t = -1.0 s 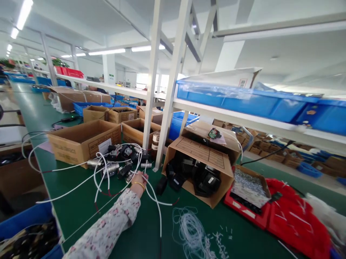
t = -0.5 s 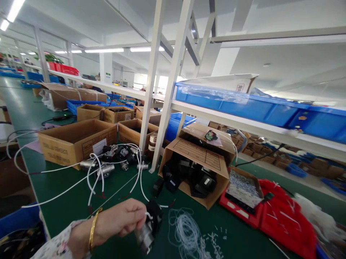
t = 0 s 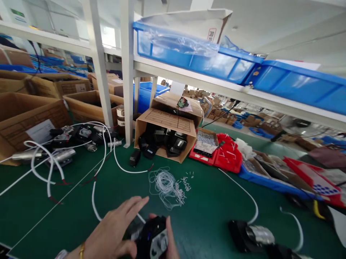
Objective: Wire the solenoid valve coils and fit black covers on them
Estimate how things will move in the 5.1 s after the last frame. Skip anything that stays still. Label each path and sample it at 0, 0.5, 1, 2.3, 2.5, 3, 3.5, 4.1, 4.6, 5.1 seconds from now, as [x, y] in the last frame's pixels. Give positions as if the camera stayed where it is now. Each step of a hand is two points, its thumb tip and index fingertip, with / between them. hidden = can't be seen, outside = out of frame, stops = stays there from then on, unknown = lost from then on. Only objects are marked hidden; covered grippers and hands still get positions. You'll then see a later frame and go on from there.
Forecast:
solenoid valve with black housing and white cable: [152, 239] [156, 214] [158, 217] [158, 216] [156, 218] [165, 232] [174, 232] stops
thin clear gasket ring: hidden hidden hidden [191, 176] [192, 183] [204, 243] [205, 243] [190, 258] [176, 232] [175, 230]
left hand: [143, 248]/[149, 205] [156, 235]/[152, 197] [158, 243]/[156, 200] [160, 235]/[156, 201] [160, 236]/[155, 202] [167, 256]/[164, 214] [176, 258]/[173, 214] outside/[174, 213] outside/[173, 212] [174, 256]/[171, 209]
right hand: [168, 216]/[146, 217] [175, 177]/[174, 181] [163, 161]/[165, 163] [195, 172]/[197, 175] [198, 177]/[202, 182] [214, 230]/[213, 225] [205, 233]/[205, 233] [197, 238]/[200, 249] [184, 225]/[185, 228] [181, 212]/[180, 216]

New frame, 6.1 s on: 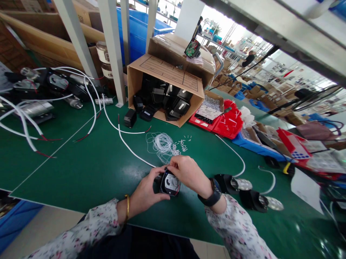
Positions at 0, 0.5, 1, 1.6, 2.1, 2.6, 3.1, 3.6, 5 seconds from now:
black plastic cover: [130, 118] [130, 118] [130, 118] [130, 118] [130, 118] [130, 118] [129, 117] [174, 136] [174, 184]
left hand: [167, 198]/[165, 172] [167, 197]/[168, 170] [168, 196]/[168, 171] [171, 170]/[170, 173] [166, 184]/[170, 160] [167, 185]/[169, 161] [166, 191]/[167, 162] [164, 190]/[166, 160] [171, 196]/[174, 169]
right hand: [170, 166]/[173, 171] [177, 170]/[175, 173] [181, 171]/[175, 177] [183, 179]/[175, 178] [184, 189]/[183, 167] [182, 188]/[182, 166] [127, 117]/[135, 112] [181, 129]/[179, 130] [181, 187]/[174, 181]

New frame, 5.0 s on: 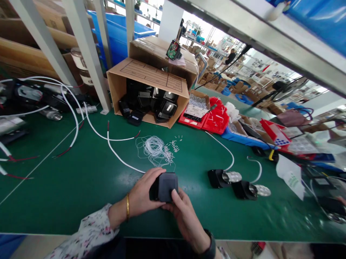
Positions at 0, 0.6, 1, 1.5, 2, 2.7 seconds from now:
solenoid valve with black housing and white cable: [161, 189] [151, 197] [150, 195] [153, 194] [154, 190] [155, 184]
black plastic cover: [168, 187] [151, 207] [148, 204] [152, 205] [156, 201] [158, 195]
left hand: [164, 201]/[165, 172] [147, 220]/[150, 192] [144, 215]/[148, 191] [142, 201]/[141, 187] [159, 196]/[153, 186] [159, 195]/[151, 183]
right hand: [173, 190]/[167, 185] [149, 225]/[156, 200] [147, 222]/[154, 200] [150, 223]/[157, 194] [156, 215]/[158, 186] [170, 192]/[169, 193]

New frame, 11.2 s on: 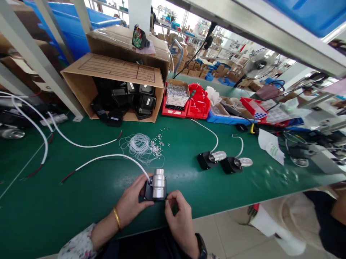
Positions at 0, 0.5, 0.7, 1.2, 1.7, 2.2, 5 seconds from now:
solenoid valve with black housing and white cable: [156, 187] [156, 187] [156, 187] [157, 186] [157, 189] [287, 178] hidden
black plastic cover: [149, 194] [149, 195] [149, 195] [149, 195] [156, 199] [272, 172] hidden
left hand: [149, 200]/[153, 176] [149, 201]/[152, 175] [146, 195]/[151, 175] [147, 204]/[148, 172] [150, 171]/[151, 158] [228, 169]/[228, 148] [58, 205]/[65, 184]
right hand: [170, 203]/[168, 204] [171, 212]/[165, 201] [173, 214]/[168, 200] [173, 215]/[166, 203] [155, 206]/[157, 180] [260, 177]/[281, 176] [134, 174]/[130, 171]

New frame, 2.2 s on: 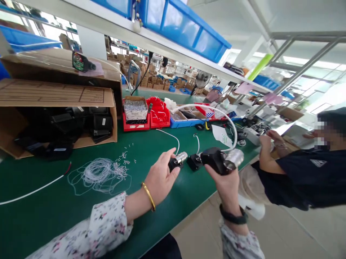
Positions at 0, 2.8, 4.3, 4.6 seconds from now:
solenoid valve with black housing and white cable: [222, 160] hidden [195, 150] [195, 150]
solenoid valve with black housing and white cable: hidden [2, 258] [77, 232] [89, 224]
left hand: [177, 168]/[176, 149] outside [71, 244]/[55, 222] [85, 240]/[74, 211]
right hand: [206, 165]/[220, 159] [82, 211]/[82, 209] [156, 169]/[159, 170] [162, 164]/[164, 166]

